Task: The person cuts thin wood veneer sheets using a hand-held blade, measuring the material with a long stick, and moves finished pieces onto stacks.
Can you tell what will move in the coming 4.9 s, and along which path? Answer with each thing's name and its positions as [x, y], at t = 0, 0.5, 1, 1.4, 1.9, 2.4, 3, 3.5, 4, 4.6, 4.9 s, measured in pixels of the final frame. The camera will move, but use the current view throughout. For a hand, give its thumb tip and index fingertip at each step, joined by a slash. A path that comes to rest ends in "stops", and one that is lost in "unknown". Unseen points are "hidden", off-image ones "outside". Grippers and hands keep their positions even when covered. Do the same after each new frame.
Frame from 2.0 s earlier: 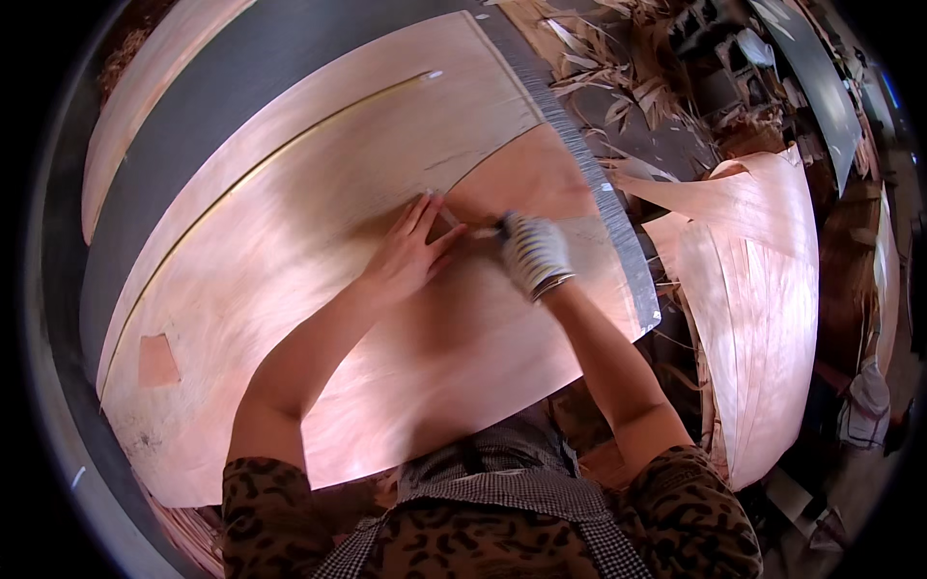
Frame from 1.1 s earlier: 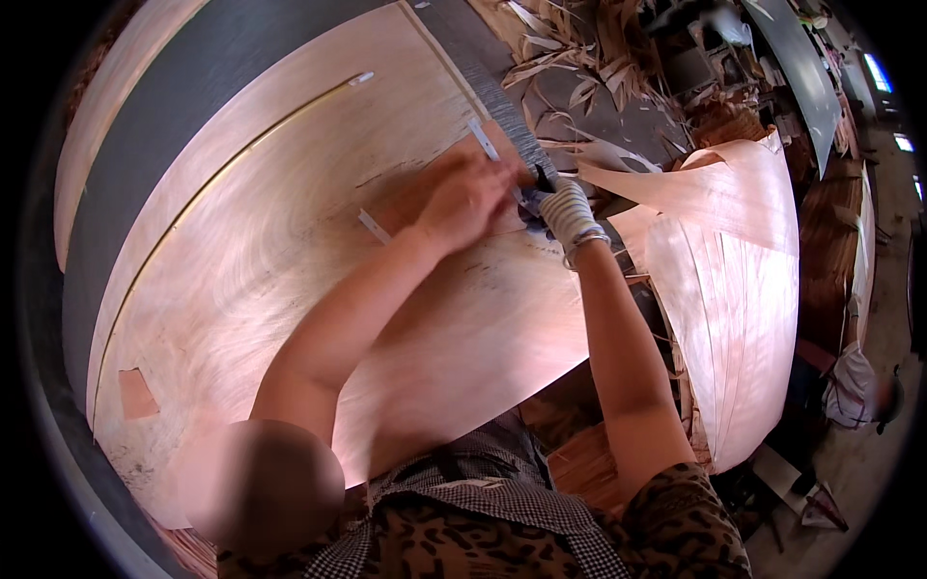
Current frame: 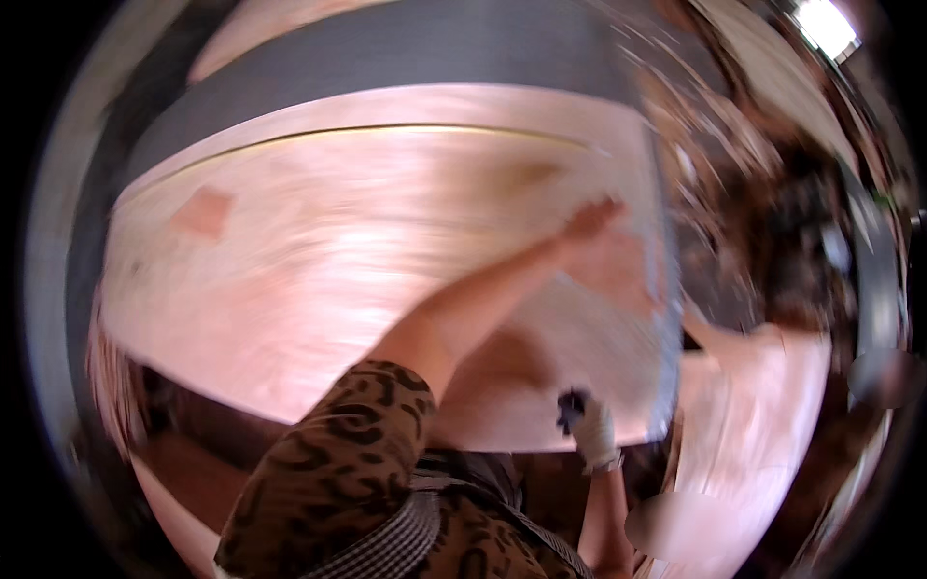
black hand-held blade: [571, 405] [364, 388] [227, 390] [161, 348] [146, 321] hidden hidden [112, 345] [91, 316] [98, 398] [110, 381]
thin reddish veneer sheet: hidden [100, 382] [100, 382] [100, 382] [100, 382] [100, 382] [108, 390] [102, 376] [85, 354] [77, 355] [87, 338]
left hand: [615, 240]/[618, 214] [254, 453]/[243, 441] [232, 474]/[227, 464] [200, 462]/[203, 461] [192, 461]/[195, 463] [123, 391]/[126, 389] [116, 389]/[119, 387] [121, 417]/[123, 415] [103, 413]/[101, 412] [80, 322]/[83, 317] [82, 292]/[88, 287]
right hand: [561, 403]/[561, 402] [354, 397]/[358, 396] [225, 393]/[229, 388] [159, 351]/[163, 347] [146, 322]/[147, 318] [142, 299]/[146, 296] [108, 345]/[110, 344] [109, 343]/[113, 345] [90, 320]/[91, 316] [94, 391]/[95, 394] [103, 365]/[104, 370]

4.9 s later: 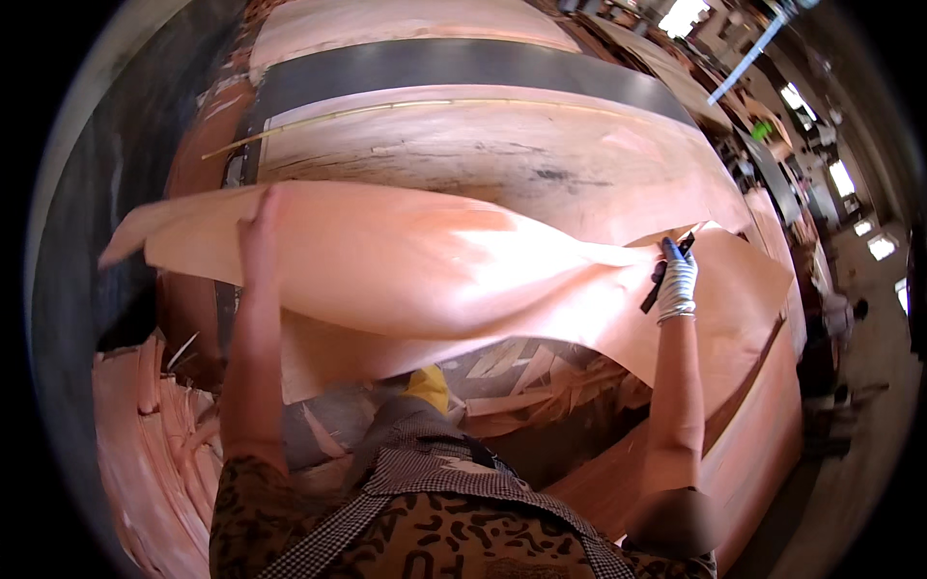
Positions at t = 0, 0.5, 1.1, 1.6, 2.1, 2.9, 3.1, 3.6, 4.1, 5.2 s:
black hand-held blade: [663, 275] [687, 190] [652, 113] [628, 225] [636, 227] [613, 196] [606, 187] [444, 141] [443, 135] [285, 184]
thin reddish veneer sheet: [449, 275] [452, 159] [510, 142] [496, 190] [465, 198] [434, 203] [429, 204] [387, 210] [371, 211] [452, 306]
left hand: [269, 189]/[280, 193] [376, 210]/[384, 210] [400, 187]/[408, 190] [416, 253]/[428, 260] [440, 258]/[445, 261] [440, 259]/[450, 264] [443, 259]/[454, 265] [337, 292]/[346, 296] [335, 289]/[346, 295] [269, 194]/[254, 190]
right hand: [666, 240]/[668, 249] [687, 159]/[688, 169] [643, 88]/[646, 93] [625, 205]/[617, 209] [632, 206]/[623, 209] [632, 199]/[629, 201] [604, 182]/[601, 180] [442, 144]/[438, 136] [442, 140]/[438, 133] [301, 183]/[301, 178]

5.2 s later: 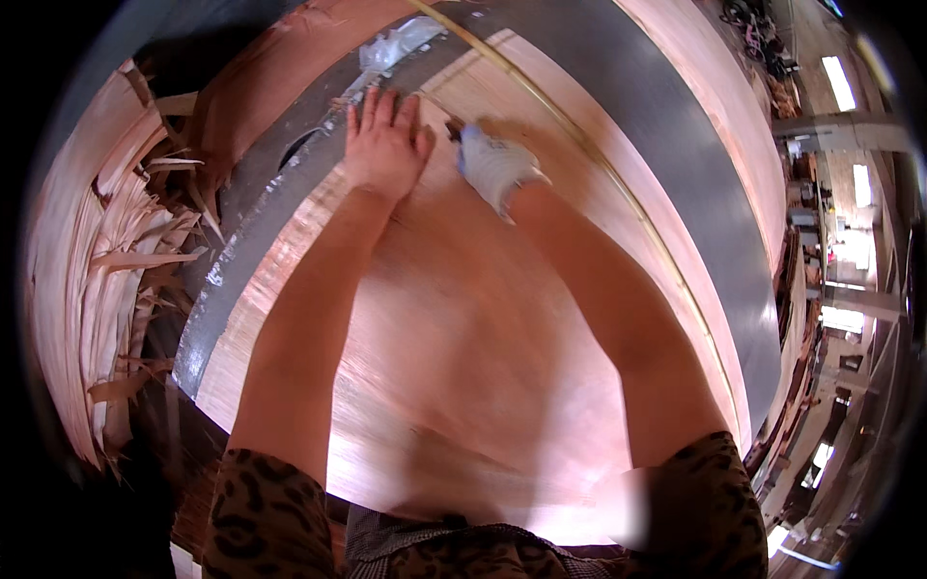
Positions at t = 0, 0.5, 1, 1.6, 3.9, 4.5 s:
black hand-held blade: [455, 133] [650, 329] [673, 468] [608, 481] [667, 476] [709, 401]
left hand: [420, 129]/[410, 97] [615, 302]/[613, 273] [632, 337]/[645, 311] [606, 395]/[615, 370] [634, 471]/[647, 456] [632, 471]/[647, 456]
right hand: [473, 159]/[480, 148] [671, 341]/[661, 322] [675, 471]/[673, 465] [609, 487]/[609, 476] [666, 479]/[664, 482] [702, 411]/[709, 403]

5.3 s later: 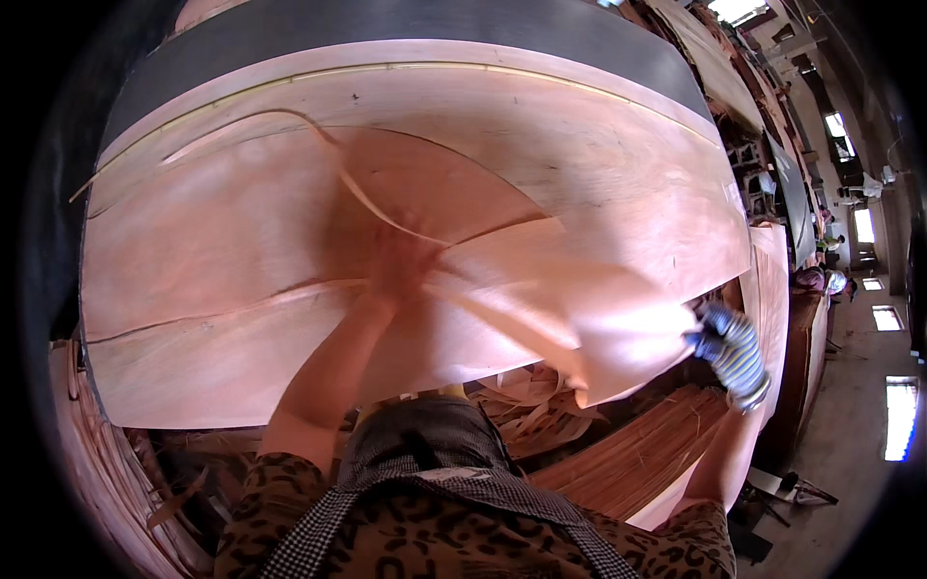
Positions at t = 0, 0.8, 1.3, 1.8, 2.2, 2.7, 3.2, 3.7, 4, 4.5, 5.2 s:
black hand-held blade: [707, 330] [710, 30] [760, 96] [690, 283] [556, 220] [543, 240] [551, 257] [204, 345] [140, 345] [118, 329] [172, 333]
veneer offcut with long thin tails: [608, 318] [652, 223] stops
short white tape strip: hidden hidden hidden [658, 273] [542, 223] [531, 235] [543, 264] [183, 351] [125, 355] [104, 339] [124, 337]
left hand: [437, 253]/[426, 227] [404, 183]/[407, 148] outside [526, 232]/[519, 181] [516, 236]/[513, 182] [517, 247]/[537, 223] [333, 264]/[324, 238] [123, 384]/[108, 374] [122, 383]/[109, 369] [119, 381]/[106, 366] [155, 351]/[151, 325]
right hand: [689, 329]/[693, 311] [737, 3]/outside [747, 43]/[725, 34] [673, 267]/[664, 261] [535, 205]/[535, 212] [536, 234]/[548, 237] [534, 245]/[532, 240] [197, 346]/[199, 343] [135, 349]/[139, 349] [110, 334]/[116, 334] [164, 332]/[174, 328]

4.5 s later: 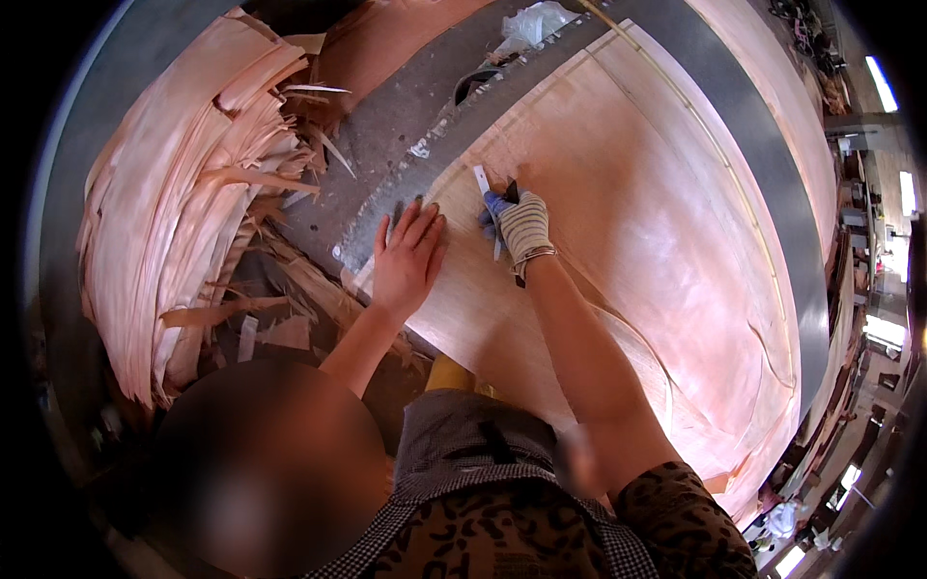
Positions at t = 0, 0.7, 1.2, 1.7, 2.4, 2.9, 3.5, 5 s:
black hand-held blade: [513, 210] [576, 301] [633, 323] [578, 289] [692, 423] [676, 388] [816, 484] [766, 435]
short white tape strip: [487, 195] [541, 251] [575, 287] [576, 281] [692, 442] [692, 392] [696, 402] [696, 402]
left hand: [439, 253]/[437, 214] [566, 311]/[591, 290] [549, 279]/[576, 253] [543, 295]/[565, 278] [696, 394]/[709, 397] [671, 400]/[688, 378] [755, 375]/[768, 365] [706, 331]/[711, 325]
right hand: [490, 194]/[490, 200] [572, 292]/[575, 295] [626, 315]/[627, 312] [581, 292]/[587, 291] [684, 427]/[678, 430] [673, 383]/[665, 389] [836, 485]/[837, 474] [765, 430]/[761, 425]

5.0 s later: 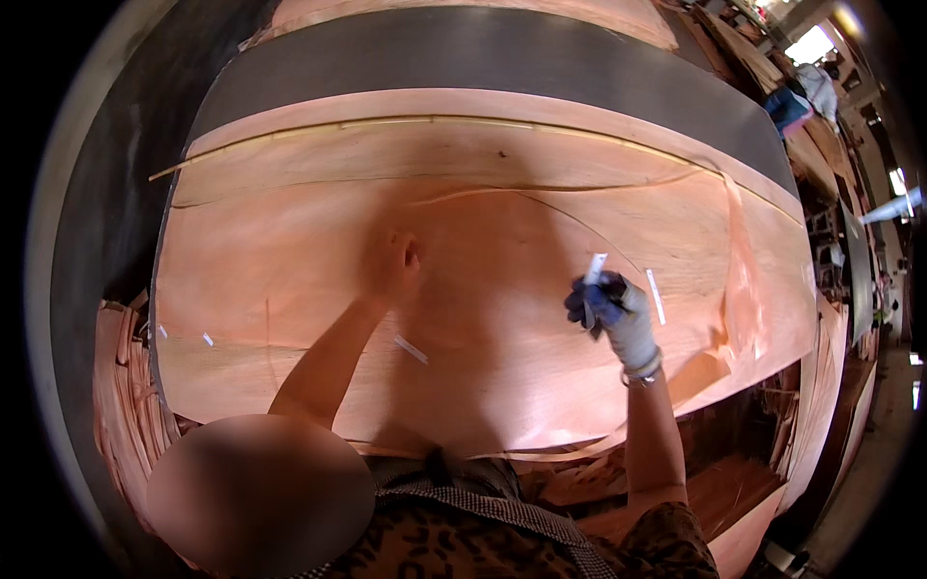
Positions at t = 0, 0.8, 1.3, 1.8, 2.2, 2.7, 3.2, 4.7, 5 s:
black hand-held blade: [611, 292] [491, 170] [307, 187] [330, 174] [216, 200] [212, 201] [212, 213] [577, 223] [654, 311]
short white tape strip: [594, 275] [486, 202] [278, 181] [319, 202] [197, 204] [195, 201] [196, 209] [572, 224] [563, 220]
left hand: [413, 257]/[411, 246] [439, 202]/[450, 186] [264, 209]/[259, 195] [284, 215]/[294, 198] [199, 260]/[193, 242] [195, 241]/[193, 224] [194, 231]/[196, 210] [551, 230]/[570, 217] [538, 226]/[556, 211]
right hand: [589, 290]/[580, 289] [486, 171]/[491, 170] [286, 186]/[296, 188] [324, 183]/[329, 180] [205, 204]/[211, 206] [198, 201]/[206, 205] [205, 213]/[213, 215] [572, 218]/[581, 222] [652, 313]/[655, 310]

